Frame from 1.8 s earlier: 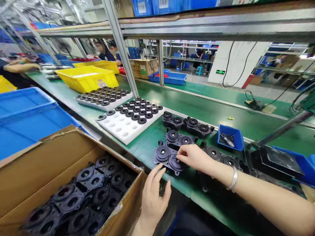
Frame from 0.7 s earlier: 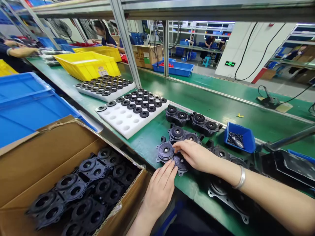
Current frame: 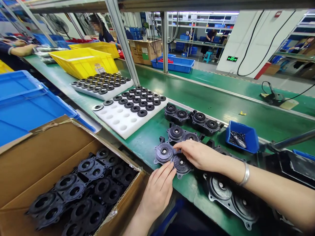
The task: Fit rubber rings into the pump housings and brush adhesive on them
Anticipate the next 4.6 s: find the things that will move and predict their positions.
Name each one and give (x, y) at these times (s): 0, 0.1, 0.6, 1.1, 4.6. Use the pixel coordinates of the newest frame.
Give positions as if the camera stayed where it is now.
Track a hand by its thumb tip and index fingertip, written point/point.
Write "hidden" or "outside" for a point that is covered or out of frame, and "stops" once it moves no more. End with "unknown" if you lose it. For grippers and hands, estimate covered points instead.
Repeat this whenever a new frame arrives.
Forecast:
left hand: (168, 180)/(176, 170) (168, 180)/(176, 170) (168, 180)/(178, 173) (171, 181)/(183, 173) outside
right hand: (184, 153)/(173, 150) (184, 153)/(172, 151) (189, 155)/(178, 154) (203, 163)/(190, 161) outside

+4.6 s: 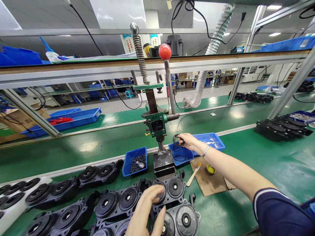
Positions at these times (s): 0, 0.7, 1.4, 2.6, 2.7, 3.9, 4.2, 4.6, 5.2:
bunch of black rubber rings: (178, 146) (166, 170) (140, 211) outside outside outside outside outside outside
left hand: (158, 204)/(161, 189) (167, 166)/(165, 167) (146, 191)/(140, 194) outside outside outside outside outside outside
right hand: (173, 134)/(173, 134) (166, 163)/(167, 165) (175, 159)/(175, 155) outside outside outside outside outside outside

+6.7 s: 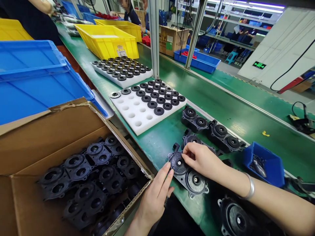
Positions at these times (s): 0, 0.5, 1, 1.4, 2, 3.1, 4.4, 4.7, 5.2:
bunch of black rubber rings: (166, 202) (167, 202) (166, 203) (167, 205) hidden (171, 208) outside outside outside
left hand: (168, 185)/(174, 171) (168, 184)/(174, 171) (166, 185)/(176, 174) (166, 185)/(178, 175) (167, 187)/(176, 175) (167, 188)/(179, 174) (203, 224)/(218, 206) (222, 221)/(226, 216) (238, 222)/(229, 223)
right hand: (184, 156)/(186, 158) (181, 158)/(169, 155) (189, 159)/(180, 154) (201, 175)/(189, 164) (183, 156)/(173, 155) (197, 190)/(185, 178) outside/(236, 223) (241, 231)/(240, 229) (233, 224)/(235, 226)

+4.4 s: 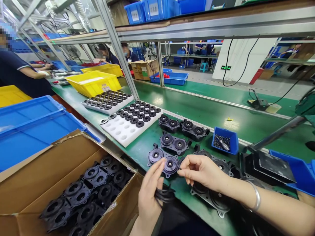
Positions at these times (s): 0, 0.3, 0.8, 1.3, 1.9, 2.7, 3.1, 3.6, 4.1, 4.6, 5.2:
bunch of black rubber rings: (165, 195) (162, 197) (170, 197) (163, 192) (169, 174) (173, 173) (173, 174) (174, 174) (174, 175) (174, 174) (175, 172)
black rubber ring: (171, 167) (178, 171) (181, 172) (177, 164) (178, 144) stops
left hand: (159, 179)/(164, 164) (172, 174)/(175, 171) (181, 172)/(179, 176) (177, 167)/(179, 172) (170, 158)/(174, 152) (175, 154)/(175, 150) (176, 154)/(175, 149) (177, 155)/(176, 150) (177, 156)/(176, 151) (178, 157)/(177, 152) (179, 156)/(177, 151)
right hand: (176, 174)/(182, 174) (180, 175)/(186, 177) (181, 176)/(186, 179) (178, 163)/(175, 164) (178, 140)/(177, 142) (178, 138)/(180, 141) (177, 138)/(171, 138) (179, 139)/(173, 138) (183, 138)/(179, 139) (187, 142)/(182, 141) (189, 146)/(183, 144)

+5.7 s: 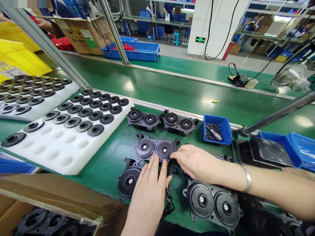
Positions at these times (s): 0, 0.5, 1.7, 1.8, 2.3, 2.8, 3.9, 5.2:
bunch of black rubber rings: (168, 203) (169, 203) outside outside outside outside (132, 172) (134, 175)
black rubber ring: hidden hidden (162, 227) (153, 218) (152, 204) (135, 196) (143, 148) (144, 148)
left hand: (169, 175)/(164, 161) (168, 173)/(164, 161) (152, 232)/(156, 213) outside/(130, 222) (155, 215)/(157, 206) (129, 200)/(139, 195) (133, 157)/(135, 151) (134, 157)/(136, 148)
right hand: (178, 161)/(171, 160) (179, 157)/(174, 156) (164, 234)/(175, 224) (165, 219)/(175, 213) (158, 212)/(164, 215) (137, 204)/(137, 193) (141, 138)/(145, 141) (140, 139)/(142, 141)

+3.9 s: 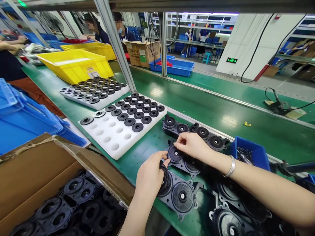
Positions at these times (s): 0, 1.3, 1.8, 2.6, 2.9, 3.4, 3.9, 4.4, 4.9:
bunch of black rubber rings: (163, 173) (164, 176) (164, 178) (165, 178) stops
right hand: (175, 144)/(178, 148) (173, 145)/(174, 147) (177, 144)/(176, 146) (180, 147)/(173, 146) (185, 150)/(179, 150) (190, 160)/(186, 161) (189, 158)/(185, 159) (187, 168)/(178, 165) (192, 164)/(184, 158)

